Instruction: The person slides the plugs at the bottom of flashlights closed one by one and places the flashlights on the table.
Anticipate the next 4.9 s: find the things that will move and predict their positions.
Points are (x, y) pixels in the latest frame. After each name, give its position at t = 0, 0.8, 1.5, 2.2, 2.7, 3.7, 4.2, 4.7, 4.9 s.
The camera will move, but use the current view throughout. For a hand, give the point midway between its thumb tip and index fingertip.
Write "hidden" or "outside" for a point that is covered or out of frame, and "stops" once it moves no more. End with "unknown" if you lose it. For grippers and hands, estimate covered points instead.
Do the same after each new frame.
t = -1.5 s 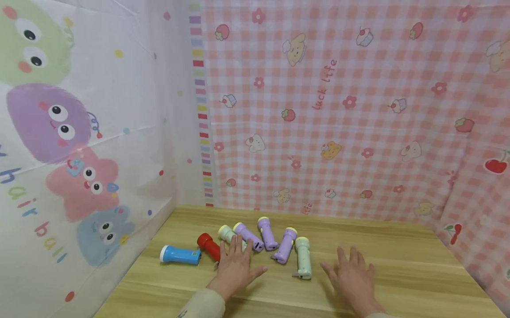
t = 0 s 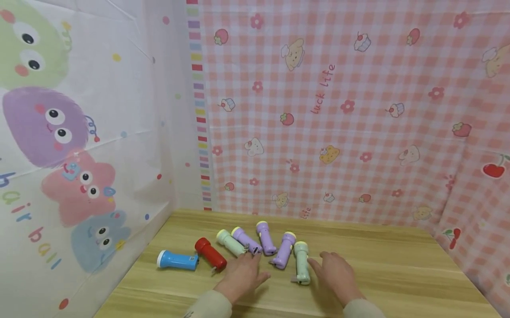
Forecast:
left hand: (263, 259) (266, 270) (272, 270) (274, 271) (276, 272) (286, 270) (292, 269) (295, 268) (296, 267)
right hand: (312, 253) (306, 250) (300, 256) (301, 257) (304, 259) (306, 258) (303, 257) (305, 252) (304, 251)

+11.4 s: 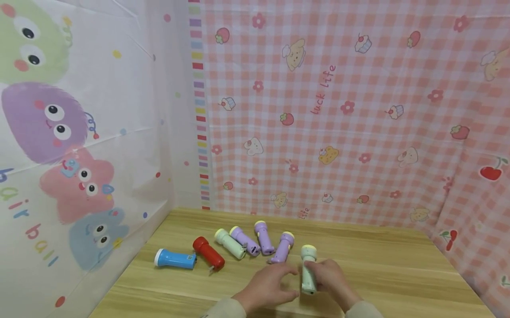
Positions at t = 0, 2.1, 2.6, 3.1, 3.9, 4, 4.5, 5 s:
pale green flashlight with yellow rim: (308, 270) (342, 283) (343, 284) (340, 275) (337, 282) stops
left hand: (295, 278) (282, 282) (282, 281) (282, 279) (272, 245) (271, 242) (278, 237) (282, 242)
right hand: (304, 261) (338, 273) (338, 273) (337, 278) stops

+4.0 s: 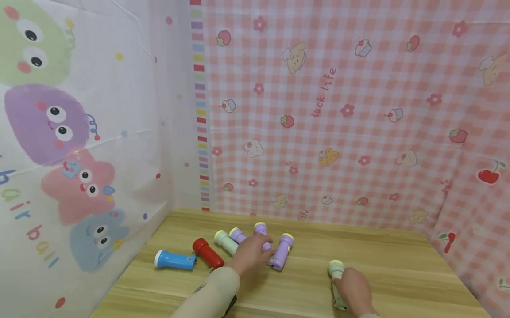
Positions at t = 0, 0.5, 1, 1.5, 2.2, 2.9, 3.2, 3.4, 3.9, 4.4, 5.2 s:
purple flashlight with yellow rim: (282, 252) (282, 252) (284, 252) (284, 252) (287, 255) (288, 263) (288, 263) (289, 260) (287, 256) (283, 254) (281, 255)
left hand: (271, 243) (278, 238) (282, 243) (282, 242) (284, 251) (286, 258) (286, 258) (285, 255) (285, 252) (282, 249) (281, 252)

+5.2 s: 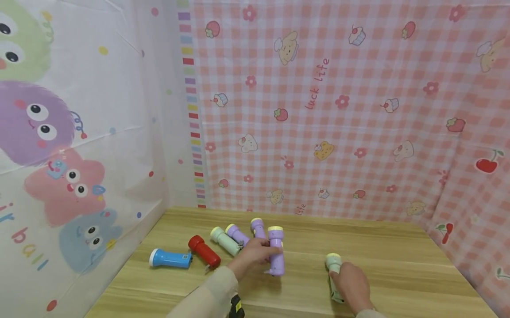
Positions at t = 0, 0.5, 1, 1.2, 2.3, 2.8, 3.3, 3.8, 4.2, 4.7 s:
right hand: (330, 271) (330, 271) (331, 271) (330, 268) (331, 258) (311, 251) (289, 259) (281, 261) (280, 259) (278, 257)

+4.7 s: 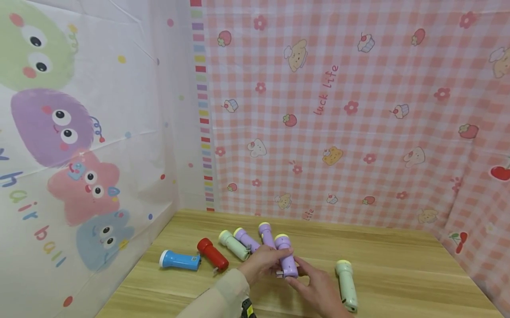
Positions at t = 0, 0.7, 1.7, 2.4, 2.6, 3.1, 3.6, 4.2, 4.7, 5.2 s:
purple flashlight with yellow rim: (286, 256) (286, 257) (284, 256) (286, 257) (286, 260) (288, 263) (292, 267) (301, 273) (309, 277) (314, 280)
left hand: (288, 250) (287, 250) (285, 249) (287, 251) (287, 253) (288, 257) (290, 261) (301, 267) (309, 272) (313, 273)
right hand: (286, 261) (286, 264) (287, 263) (304, 259) (314, 256) (334, 254) (341, 263) (337, 268) stops

